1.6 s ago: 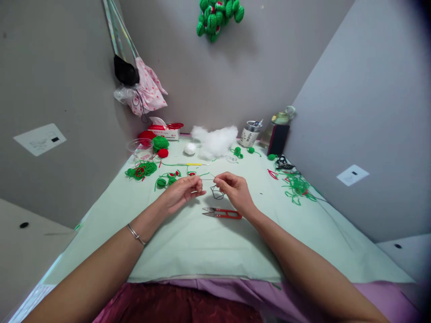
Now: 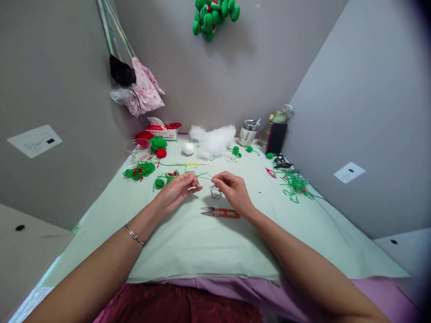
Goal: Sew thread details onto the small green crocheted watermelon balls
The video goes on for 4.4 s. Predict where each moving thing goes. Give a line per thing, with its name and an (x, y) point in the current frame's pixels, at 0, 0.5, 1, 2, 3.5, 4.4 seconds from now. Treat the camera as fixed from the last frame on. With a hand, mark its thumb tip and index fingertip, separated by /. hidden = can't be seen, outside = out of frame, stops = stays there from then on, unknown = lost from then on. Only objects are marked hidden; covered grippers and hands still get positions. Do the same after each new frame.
sewing needle with black thread: (215, 188) (211, 192) (211, 191) (212, 192) (239, 161) (234, 182)
left hand: (197, 175)/(194, 184) (208, 191)/(208, 193) (202, 183)/(194, 185) (207, 187)/(209, 188) (179, 166)/(175, 162) (201, 183)/(203, 178)
right hand: (213, 179)/(213, 184) (210, 184)/(209, 189) (209, 184)/(210, 189) (210, 186)/(206, 190) (304, 142)/(305, 144) (233, 141)/(234, 141)

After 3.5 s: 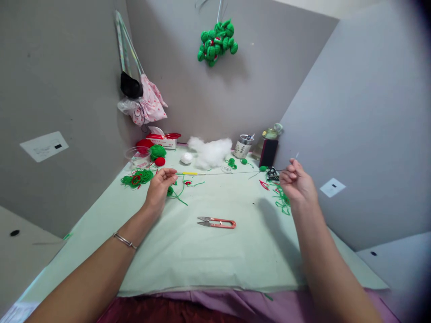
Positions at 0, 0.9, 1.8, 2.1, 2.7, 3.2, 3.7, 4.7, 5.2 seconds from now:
small green crocheted ball: (232, 162) (229, 162) (204, 191) (207, 194) (197, 185) (199, 190) stops
sewing needle with black thread: (236, 173) (230, 193) (212, 203) (213, 205) (216, 206) stops
left hand: (179, 175)/(176, 172) (199, 193)/(201, 188) (201, 188)/(208, 191) (202, 191)/(209, 191) (193, 184)/(197, 179) (201, 193)/(203, 184) (198, 182)/(196, 190) (200, 190)/(202, 188) (203, 194)/(201, 186)
right hand: (292, 159)/(294, 161) (229, 153)/(231, 153) (209, 197)/(208, 199) (210, 195)/(210, 198) (212, 193)/(210, 198) (205, 202)/(207, 207) (207, 197)/(208, 202) (210, 202)/(204, 203) (212, 201)/(206, 200)

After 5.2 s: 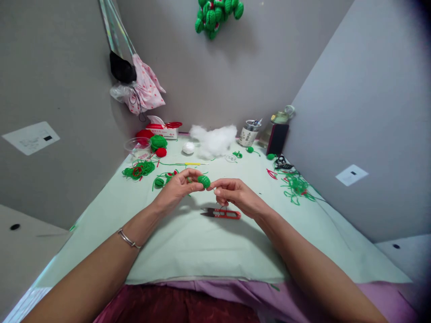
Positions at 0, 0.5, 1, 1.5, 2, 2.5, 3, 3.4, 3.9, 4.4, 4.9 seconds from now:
small green crocheted ball: (204, 181) (206, 185) (206, 185) (209, 188) (208, 192) (208, 192) (205, 190) (208, 194) (200, 194) (202, 187) (205, 186)
sewing needle with black thread: (220, 200) (220, 201) (219, 202) (218, 203) (214, 203) (214, 204) (215, 200) (220, 189) (244, 176) (246, 178) (220, 195)
left hand: (204, 185)/(203, 176) (205, 190)/(206, 182) (208, 189)/(207, 180) (210, 195)/(208, 186) (212, 197)/(210, 188) (213, 198)/(212, 190) (212, 196)/(210, 188) (214, 199)/(211, 193) (207, 186)/(213, 186) (203, 187)/(213, 182) (203, 180)/(213, 186)
right hand: (214, 192)/(208, 191) (216, 195)/(210, 196) (213, 192)/(210, 195) (212, 193)/(212, 195) (211, 195)/(208, 187) (213, 196)/(210, 186) (213, 191)/(210, 187) (222, 180)/(220, 184) (280, 147)/(287, 156) (274, 154)/(278, 151) (216, 188)/(213, 197)

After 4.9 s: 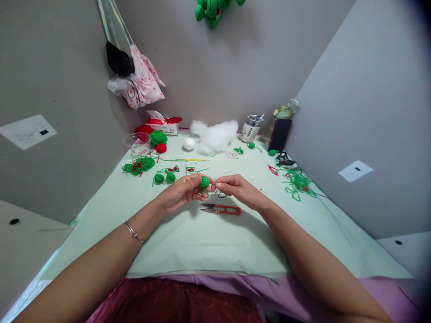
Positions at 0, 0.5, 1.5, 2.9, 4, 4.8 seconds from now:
sewing needle with black thread: (220, 191) (222, 190) (205, 187) (206, 194) stops
left hand: (202, 176)/(212, 182) (210, 188)/(212, 178) (204, 180)/(203, 169) (207, 182)/(203, 175) (206, 180)/(200, 175) (205, 180)/(201, 177)
right hand: (216, 184)/(212, 193) (222, 175)/(219, 183) (208, 193)/(201, 199) (211, 187)/(207, 195) (207, 188)/(209, 192) (208, 189)/(206, 191)

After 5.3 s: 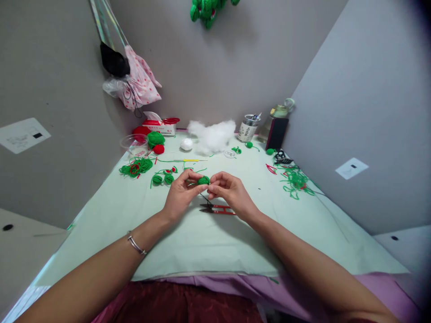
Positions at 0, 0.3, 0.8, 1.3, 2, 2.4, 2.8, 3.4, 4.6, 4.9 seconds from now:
sewing needle with black thread: (205, 196) (210, 184) (225, 184) (238, 180) (212, 190) (216, 194) (214, 194) (217, 190) (209, 192) (210, 191)
right hand: (209, 185)/(212, 184) (213, 184)/(212, 186) (242, 158)/(243, 164) (266, 150)/(266, 144) (214, 190)/(213, 191) (209, 186)/(212, 187) (213, 187)/(212, 192) (226, 176)/(218, 164) (213, 185)/(212, 188) (212, 184)/(212, 186)

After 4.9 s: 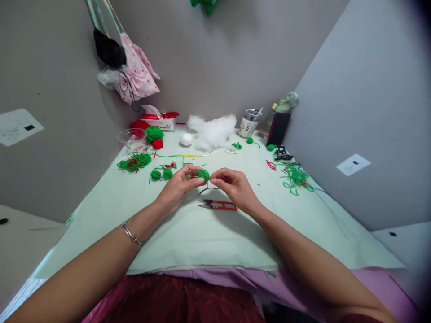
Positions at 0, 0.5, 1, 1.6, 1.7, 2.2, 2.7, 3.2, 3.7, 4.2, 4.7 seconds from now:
small green crocheted ball: (203, 176) (205, 184) (205, 183) (206, 180) (205, 179) (205, 178) (201, 177) (204, 180) (211, 185) (208, 183) (200, 175)
sewing needle with black thread: (209, 187) (210, 195) (253, 154) (215, 186) (214, 189) (212, 191) (210, 187) (214, 192) (215, 191) (245, 160) (245, 170)
left hand: (204, 179)/(203, 170) (210, 189)/(208, 182) (207, 188)/(209, 180) (205, 179)/(209, 174) (205, 180)/(209, 174) (205, 183)/(206, 175) (205, 184)/(199, 173) (207, 184)/(202, 175) (211, 189)/(212, 181) (207, 184)/(210, 180) (202, 174)/(205, 170)
right hand: (211, 179)/(211, 182) (211, 183)/(211, 187) (360, 108)/(357, 119) (221, 175)/(217, 179) (219, 176)/(216, 180) (219, 179)/(216, 186) (208, 184)/(208, 187) (207, 181)/(212, 186) (219, 172)/(219, 175) (292, 134)/(296, 142) (275, 137)/(277, 145)

